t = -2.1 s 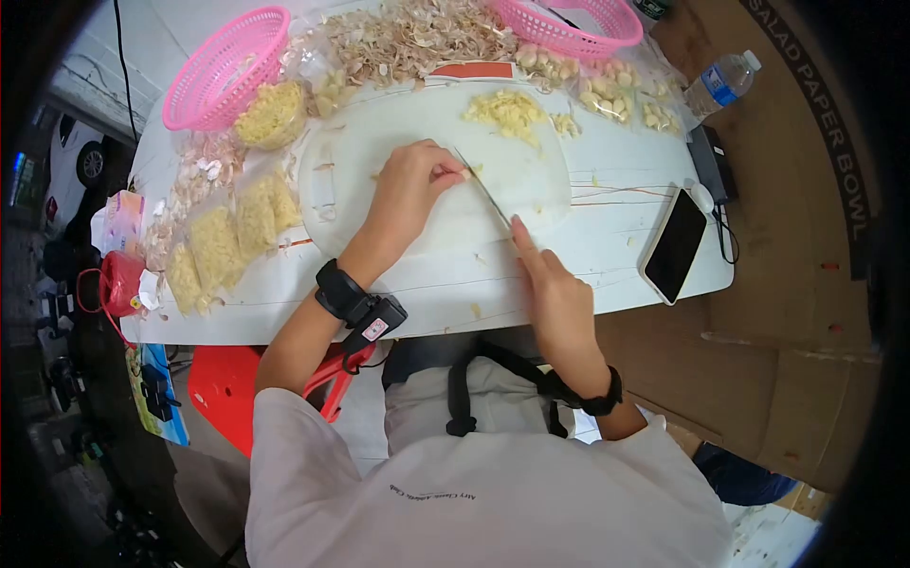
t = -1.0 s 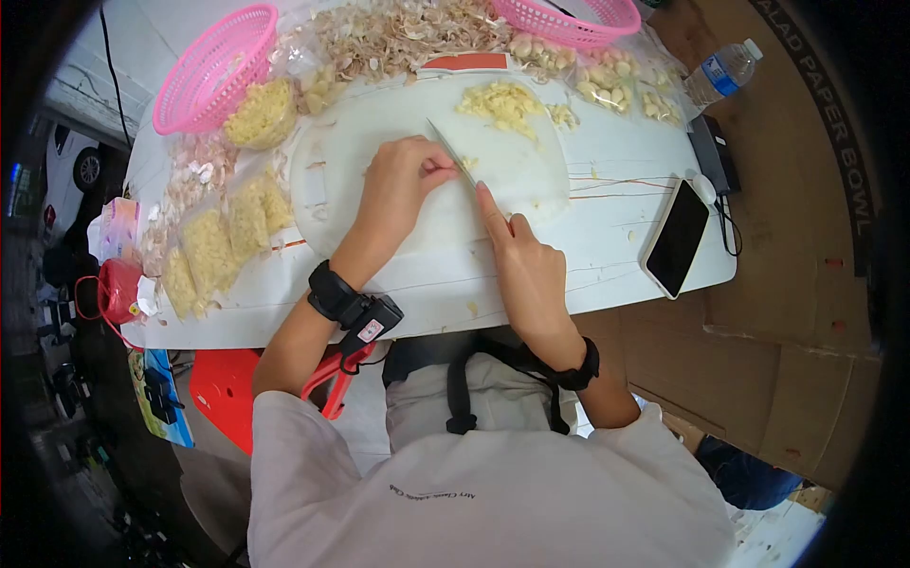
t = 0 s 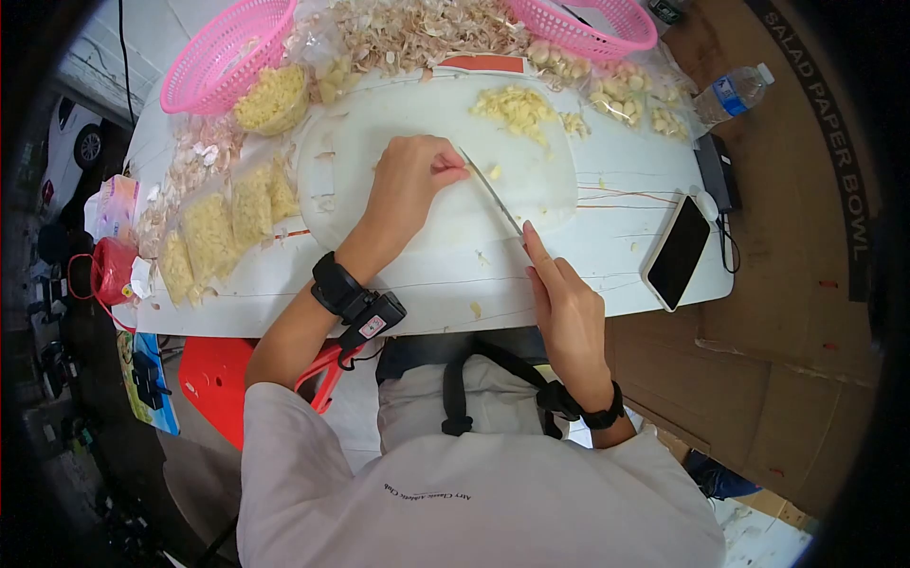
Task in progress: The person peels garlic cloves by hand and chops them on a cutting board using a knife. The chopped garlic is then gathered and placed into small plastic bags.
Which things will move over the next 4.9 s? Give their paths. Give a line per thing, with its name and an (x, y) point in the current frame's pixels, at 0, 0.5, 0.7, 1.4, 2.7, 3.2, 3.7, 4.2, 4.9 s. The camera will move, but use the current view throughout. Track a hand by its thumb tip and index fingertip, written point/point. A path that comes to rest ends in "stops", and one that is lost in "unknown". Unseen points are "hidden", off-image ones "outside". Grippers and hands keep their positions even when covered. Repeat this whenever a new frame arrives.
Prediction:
red-handled knife: (516, 227) (501, 201) (501, 194) (493, 208) (495, 198) (509, 220) (503, 209) (508, 216) (557, 187)
left hand: (462, 174)/(456, 165) (461, 174)/(456, 166) (462, 173)/(456, 166) (460, 174)/(457, 166) (460, 173)/(456, 167) (460, 173)/(457, 165) (452, 174)/(452, 167) (415, 131)/(418, 115) (406, 173)/(396, 167)
right hand: (535, 275)/(528, 225) (521, 252)/(513, 198) (518, 239)/(514, 186) (516, 259)/(503, 207) (516, 240)/(511, 192) (523, 259)/(523, 208) (522, 250)/(519, 201) (530, 255)/(523, 209) (578, 227)/(574, 181)

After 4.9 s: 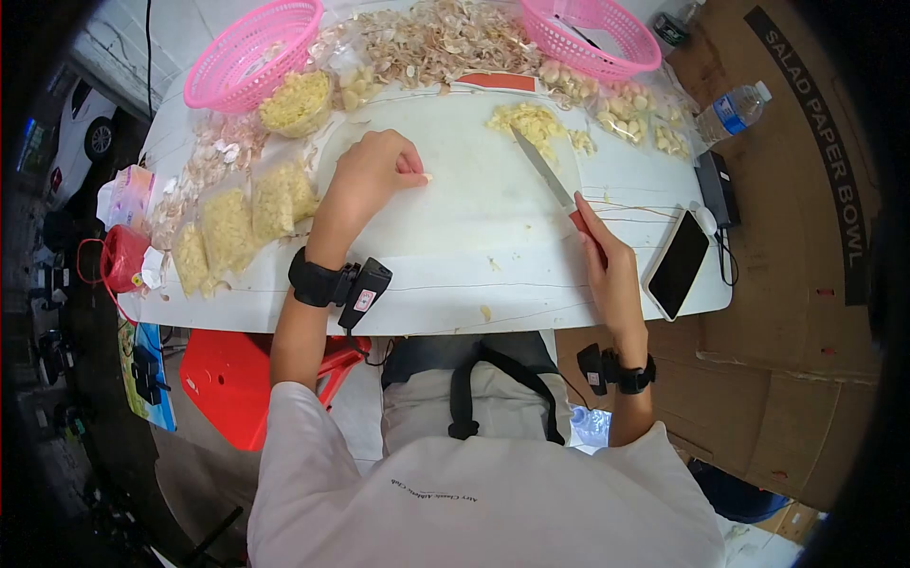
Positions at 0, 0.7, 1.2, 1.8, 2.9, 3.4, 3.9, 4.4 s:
red-handled knife: (564, 199) (540, 222) (513, 191) (534, 225) (521, 203) (528, 226) (524, 213) (515, 203)
peeled garlic clove: (425, 177) (496, 173) stops
left hand: (423, 181)/(414, 175) (487, 177)/(487, 169) (490, 178)/(490, 171) (484, 178)/(484, 171) stops
right hand: (583, 237)/(580, 194) (551, 261)/(553, 215) (535, 253)/(526, 198) (548, 271)/(544, 220) (541, 256)/(533, 204) (553, 283)/(541, 224) (549, 273)/(535, 213) (543, 264)/(531, 209)

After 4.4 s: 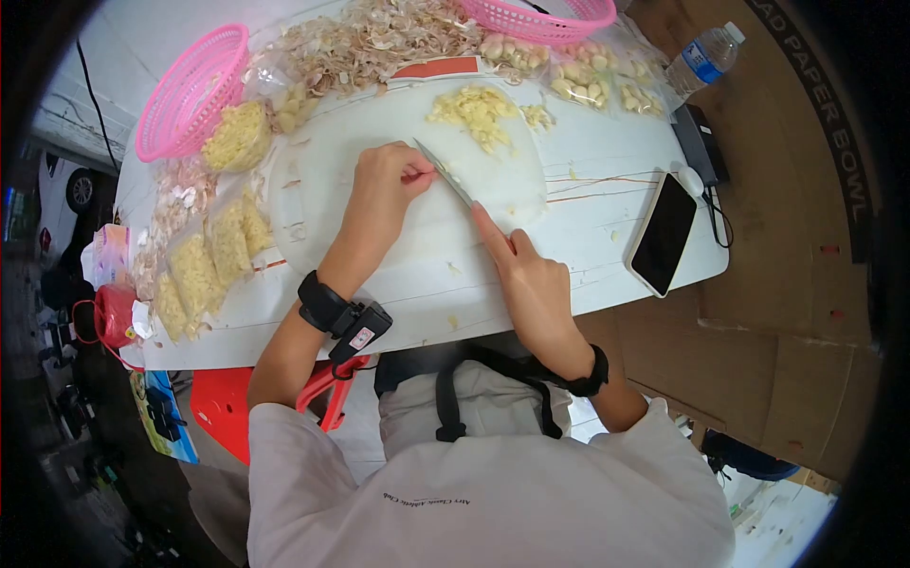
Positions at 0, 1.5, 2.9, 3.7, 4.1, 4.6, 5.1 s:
red-handled knife: (466, 199) (477, 220) (480, 225) (471, 214) (474, 223) (461, 209) (476, 224)
left hand: (430, 175)/(428, 168) (425, 175)/(422, 171) (421, 172)/(413, 175) stops
right hand: (507, 258)/(483, 203) (519, 281)/(488, 220) (505, 266)/(485, 214) (504, 254)/(476, 207) (501, 263)/(479, 210) (492, 248)/(469, 198) (501, 261)/(485, 212)

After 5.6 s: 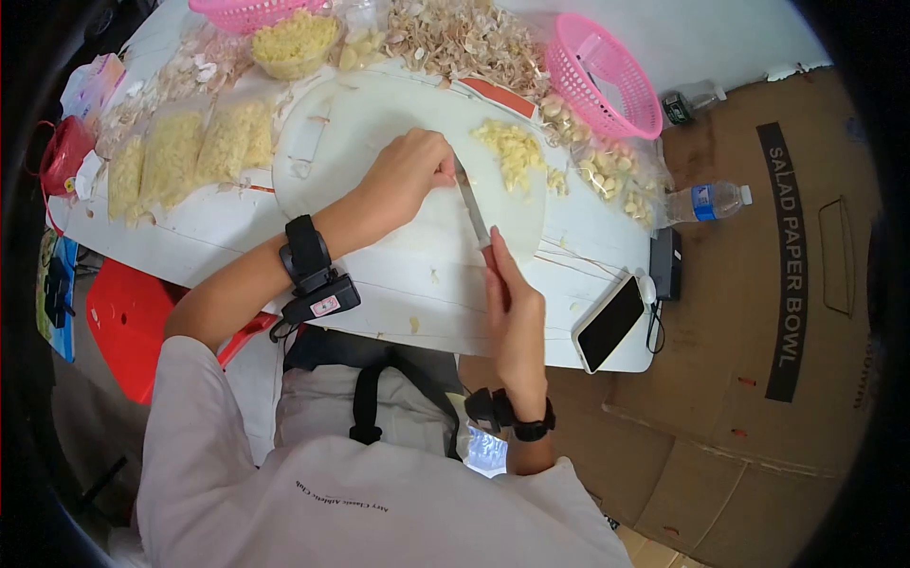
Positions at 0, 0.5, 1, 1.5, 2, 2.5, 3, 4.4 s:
red-handled knife: (482, 234) (499, 249) (490, 278) (514, 278) (506, 287) (502, 265) (496, 255) (483, 243)
peeled garlic clove: (458, 179) (463, 181) (474, 196) (476, 206) (482, 208) (482, 208) (482, 208) hidden
left hand: (451, 177)/(439, 176) (453, 177)/(452, 173) (471, 206)/(468, 185) (467, 206)/(473, 191) (474, 196)/(489, 189) (466, 175)/(486, 152) (449, 184)/(508, 180) (427, 189)/(500, 173)
right hand: (491, 274)/(497, 229) (505, 290)/(516, 247) (489, 320)/(505, 280) (509, 325)/(528, 286) (507, 330)/(525, 290) (501, 309)/(521, 267) (494, 296)/(515, 251) (479, 287)/(500, 238)

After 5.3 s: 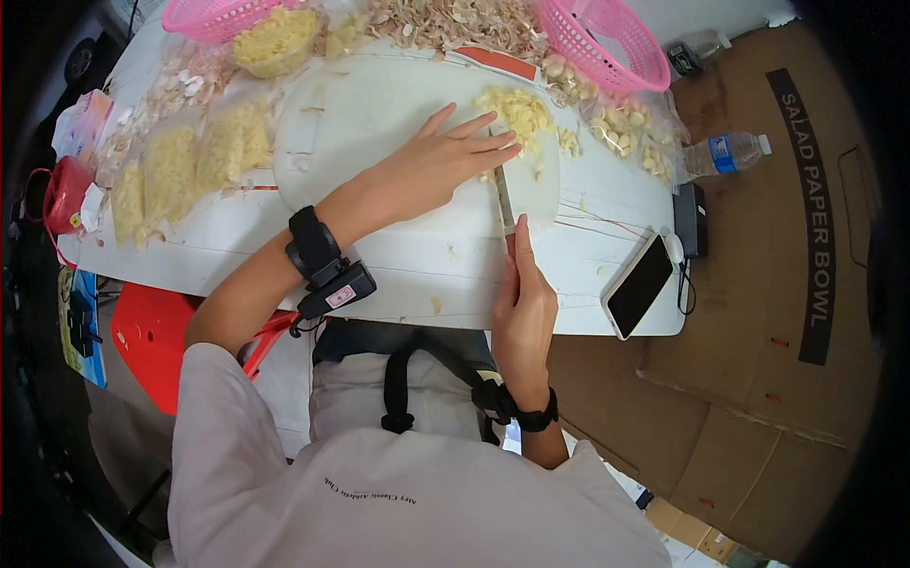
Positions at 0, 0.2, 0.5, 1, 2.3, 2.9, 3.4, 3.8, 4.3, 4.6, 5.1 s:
red-handled knife: (508, 217) (510, 217) (502, 217) (502, 219) (529, 236) (540, 227) (536, 220) (534, 214) (537, 209) (505, 226) (536, 181)
right hand: (511, 263)/(523, 217) (513, 263)/(527, 216) (506, 265)/(517, 218) (506, 266)/(524, 213) (537, 280)/(550, 238) (542, 271)/(559, 228) (536, 266)/(554, 219) (537, 261)/(549, 213) (536, 256)/(553, 208) (526, 269)/(527, 222) (557, 218)/(556, 175)

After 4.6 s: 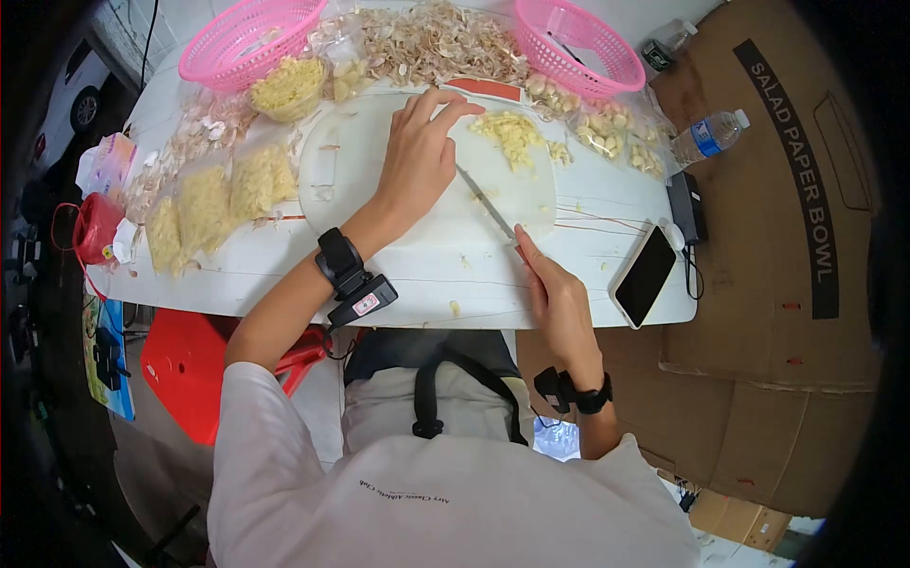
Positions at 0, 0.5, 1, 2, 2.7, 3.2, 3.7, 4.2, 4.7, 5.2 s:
red-handled knife: (508, 231) (530, 189) (533, 192) (552, 193) (557, 193) (554, 196) (550, 197) (557, 199) stops
clear bag of garlic cloves: (346, 67) (346, 67) (346, 67) (346, 67) (346, 67) (355, 64) (377, 79) (397, 47) (407, 74) (372, 64)
left hand: (438, 141)/(475, 114) (438, 138)/(471, 105) (443, 151)/(479, 140) (466, 162)/(477, 141) (331, 64)/(336, 21) (352, 74)/(365, 29) (386, 116)/(405, 67) (412, 32)/(410, 27) (414, 86)/(429, 50) (375, 77)/(411, 69)
right hand: (532, 269)/(526, 225) (553, 219)/(546, 181) (557, 223)/(550, 185) (560, 233)/(571, 197) (564, 229)/(572, 201) (562, 233)/(570, 204) (557, 235)/(566, 207) (563, 237)/(573, 207) stops

